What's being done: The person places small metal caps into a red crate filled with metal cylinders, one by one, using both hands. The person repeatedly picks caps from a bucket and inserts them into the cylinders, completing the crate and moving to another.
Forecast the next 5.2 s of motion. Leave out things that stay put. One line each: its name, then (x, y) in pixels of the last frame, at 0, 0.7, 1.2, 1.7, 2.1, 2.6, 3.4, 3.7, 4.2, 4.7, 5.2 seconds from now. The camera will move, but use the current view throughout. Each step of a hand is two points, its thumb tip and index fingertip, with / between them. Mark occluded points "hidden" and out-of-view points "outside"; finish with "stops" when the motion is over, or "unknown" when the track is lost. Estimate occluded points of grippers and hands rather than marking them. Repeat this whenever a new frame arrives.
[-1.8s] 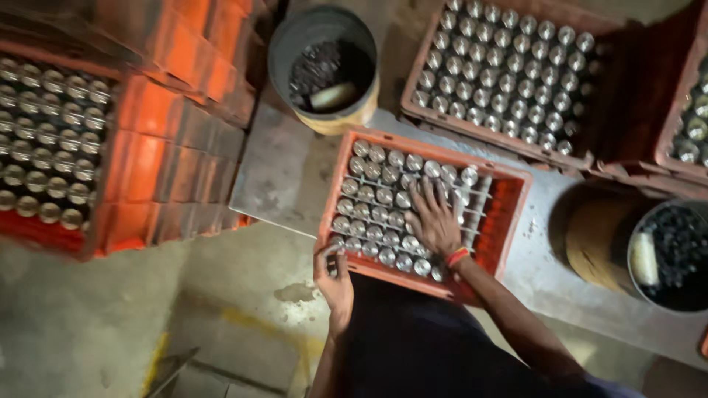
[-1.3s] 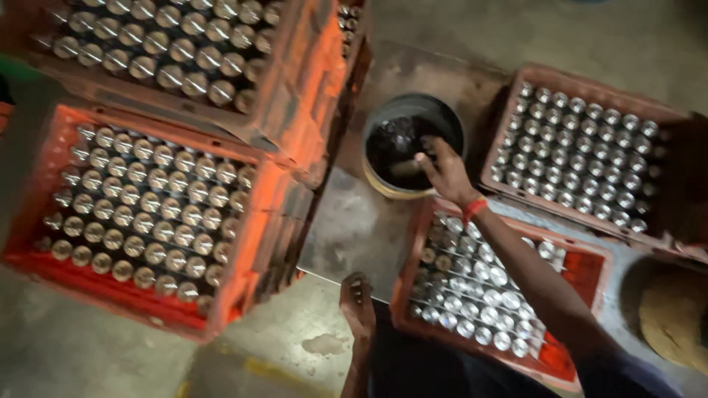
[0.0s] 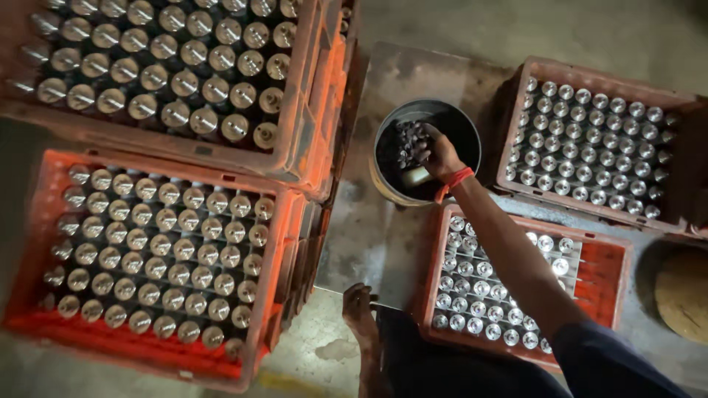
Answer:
handful of small metal caps: (421, 145) (436, 304) (419, 302) (384, 313) (390, 314) (392, 313) (413, 291) (395, 296) (412, 295) (407, 293) (426, 286)
left hand: (365, 291)/(365, 287) (429, 285)/(440, 276) (420, 289)/(433, 286) (369, 297)/(378, 296) (377, 300)/(387, 299) (379, 297)/(388, 295) (423, 288)/(416, 278) (384, 280)/(395, 285) (399, 274)/(408, 284) (397, 276)/(409, 274) (419, 268)/(421, 264)
right hand: (421, 116)/(414, 123) (440, 300)/(434, 293) (431, 298)/(430, 290) (427, 321)/(423, 317) (440, 301)/(435, 294) (441, 328)/(435, 307) (430, 291)/(425, 284) (433, 283)/(430, 274) (434, 278)/(433, 266) (436, 262)/(432, 257) (437, 265)/(433, 257)

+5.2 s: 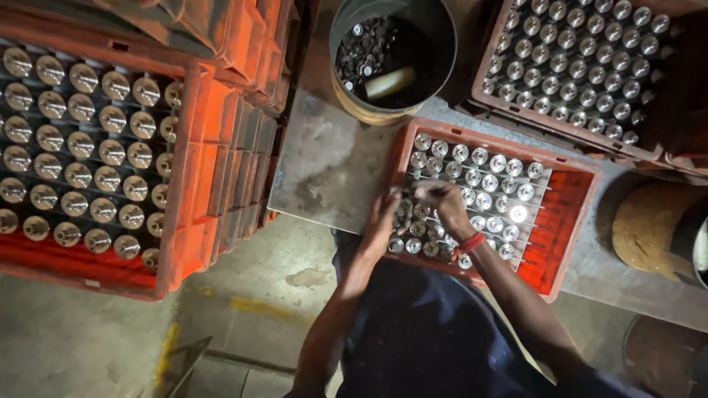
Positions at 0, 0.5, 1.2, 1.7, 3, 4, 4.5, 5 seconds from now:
handful of small metal caps: (403, 211) (390, 206) (379, 213) (380, 245) (388, 246) (416, 261) (412, 256) (408, 253)
left hand: (397, 192)/(400, 189) (383, 182)/(395, 178) (372, 189)/(384, 187) (375, 221)/(385, 228) (386, 226)/(396, 226) (425, 247)/(427, 247) (414, 237)/(418, 237) (403, 234)/(415, 240)
right hand: (417, 189)/(414, 182) (419, 153)/(421, 145) (421, 132)/(424, 129) (422, 239)/(422, 232) (410, 249)/(411, 238) (434, 254)/(430, 243) (435, 252)/(437, 245) (455, 269)/(454, 258)

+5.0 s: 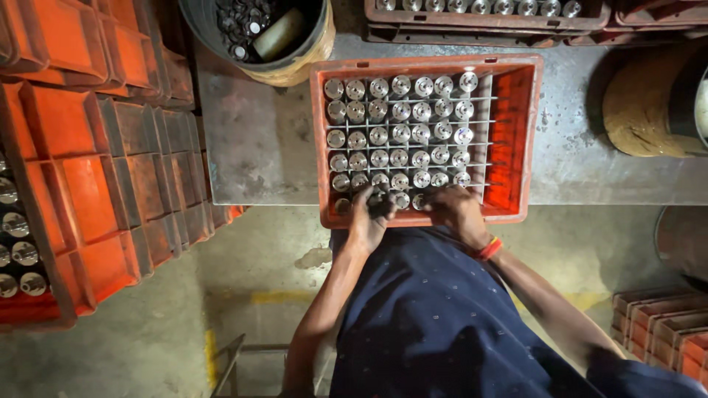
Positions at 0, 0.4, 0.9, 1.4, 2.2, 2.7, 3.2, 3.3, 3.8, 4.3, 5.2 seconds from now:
handful of small metal caps: (381, 205) (409, 217) (393, 202) (428, 208) (411, 206) (350, 206) (363, 189) (359, 195) (358, 189) hidden hidden
left hand: (370, 186)/(384, 189) (417, 195)/(427, 198) (389, 186)/(401, 191) (430, 184)/(438, 181) (417, 195)/(420, 178) (341, 190)/(347, 191) (361, 186)/(362, 174) (352, 186)/(355, 181) (349, 175)/(353, 169) (339, 189)/(345, 187) (272, 208)/(279, 204)
right hand: (429, 206)/(425, 196) (423, 205)/(416, 190) (443, 206)/(440, 194) (437, 196)/(435, 187) (423, 197)/(417, 185) (369, 178)/(368, 174) (379, 166)/(379, 156) (376, 163)/(374, 156) (375, 163)/(374, 154) (367, 136)/(368, 132) (273, 50)/(275, 42)

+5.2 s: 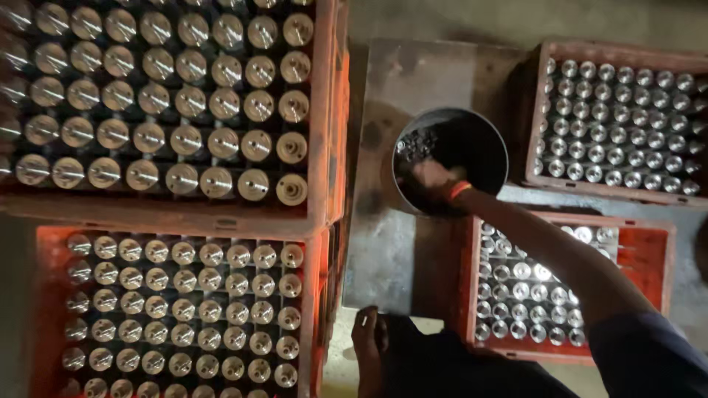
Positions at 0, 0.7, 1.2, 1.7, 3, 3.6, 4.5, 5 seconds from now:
handful of small metal caps: hidden (451, 273) (497, 305) (469, 302) (490, 315) (477, 320) (482, 319) (482, 315)
left hand: (371, 311)/(377, 308) (428, 281)/(442, 269) (478, 282)/(491, 284) (455, 280)/(466, 290) (475, 283)/(487, 284) (465, 295)/(476, 301) (471, 296)/(483, 306) (479, 295)/(481, 280)
right hand: (400, 177)/(399, 169) (451, 244)/(451, 236) (498, 279)/(497, 271) (477, 229)/(480, 223) (499, 326)/(496, 312) (518, 294)/(515, 284) (511, 290)/(509, 281) (500, 288)/(496, 278)

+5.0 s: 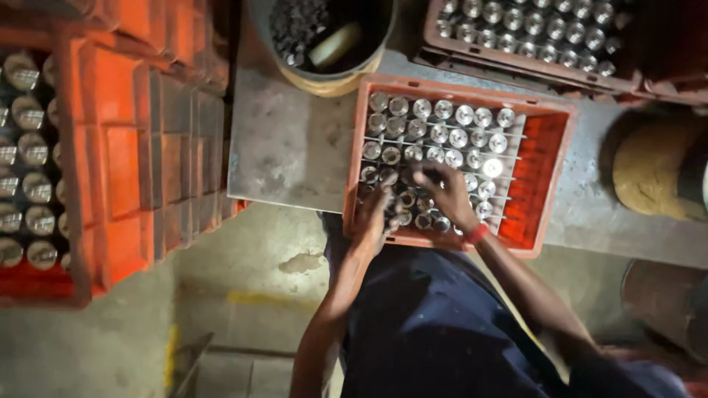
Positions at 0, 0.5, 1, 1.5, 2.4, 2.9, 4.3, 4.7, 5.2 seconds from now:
handful of small metal caps: (391, 212) (384, 207) (396, 199) (382, 203) (385, 201) (386, 217) (426, 219) (403, 225) (431, 227)
left hand: (388, 191)/(396, 179) (372, 194)/(383, 195) (391, 181)/(391, 176) (376, 179)/(381, 179) (381, 181)/(387, 177) (377, 201)/(389, 201) (430, 207)/(434, 196) (401, 199)/(408, 207) (433, 204)/(439, 211)
right hand: (409, 183)/(408, 174) (413, 153)/(418, 147) (404, 192)/(406, 179) (417, 125)/(421, 121) (420, 119)/(422, 115) (432, 202)/(435, 194) (442, 212)/(437, 206) (452, 208)/(454, 203) (459, 218)/(457, 210)

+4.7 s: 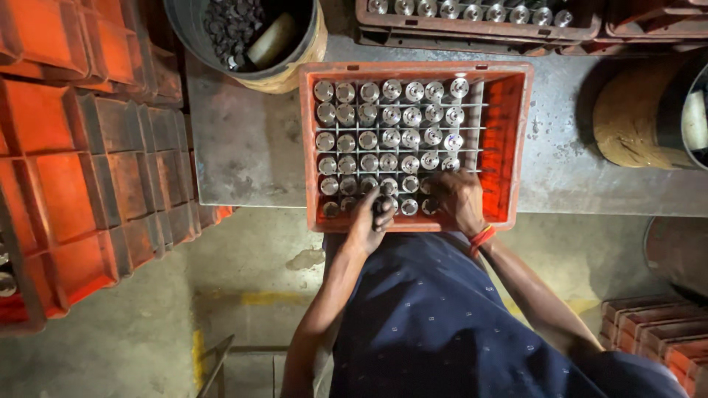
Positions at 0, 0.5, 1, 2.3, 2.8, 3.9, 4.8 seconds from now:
handful of small metal caps: (383, 210) (411, 209) (393, 203) (383, 176) (366, 184) hidden hidden
left hand: (377, 184)/(386, 192) (410, 186)/(417, 191) (388, 183)/(393, 189) (382, 165)/(385, 161) (362, 161)/(374, 155) (343, 148)/(375, 133) (313, 181)/(337, 168)
right hand: (430, 188)/(432, 181) (438, 196)/(437, 188) (446, 182)/(452, 174) (399, 163)/(397, 154) (394, 132)/(398, 124) (390, 139)/(387, 127) (355, 29)/(359, 28)

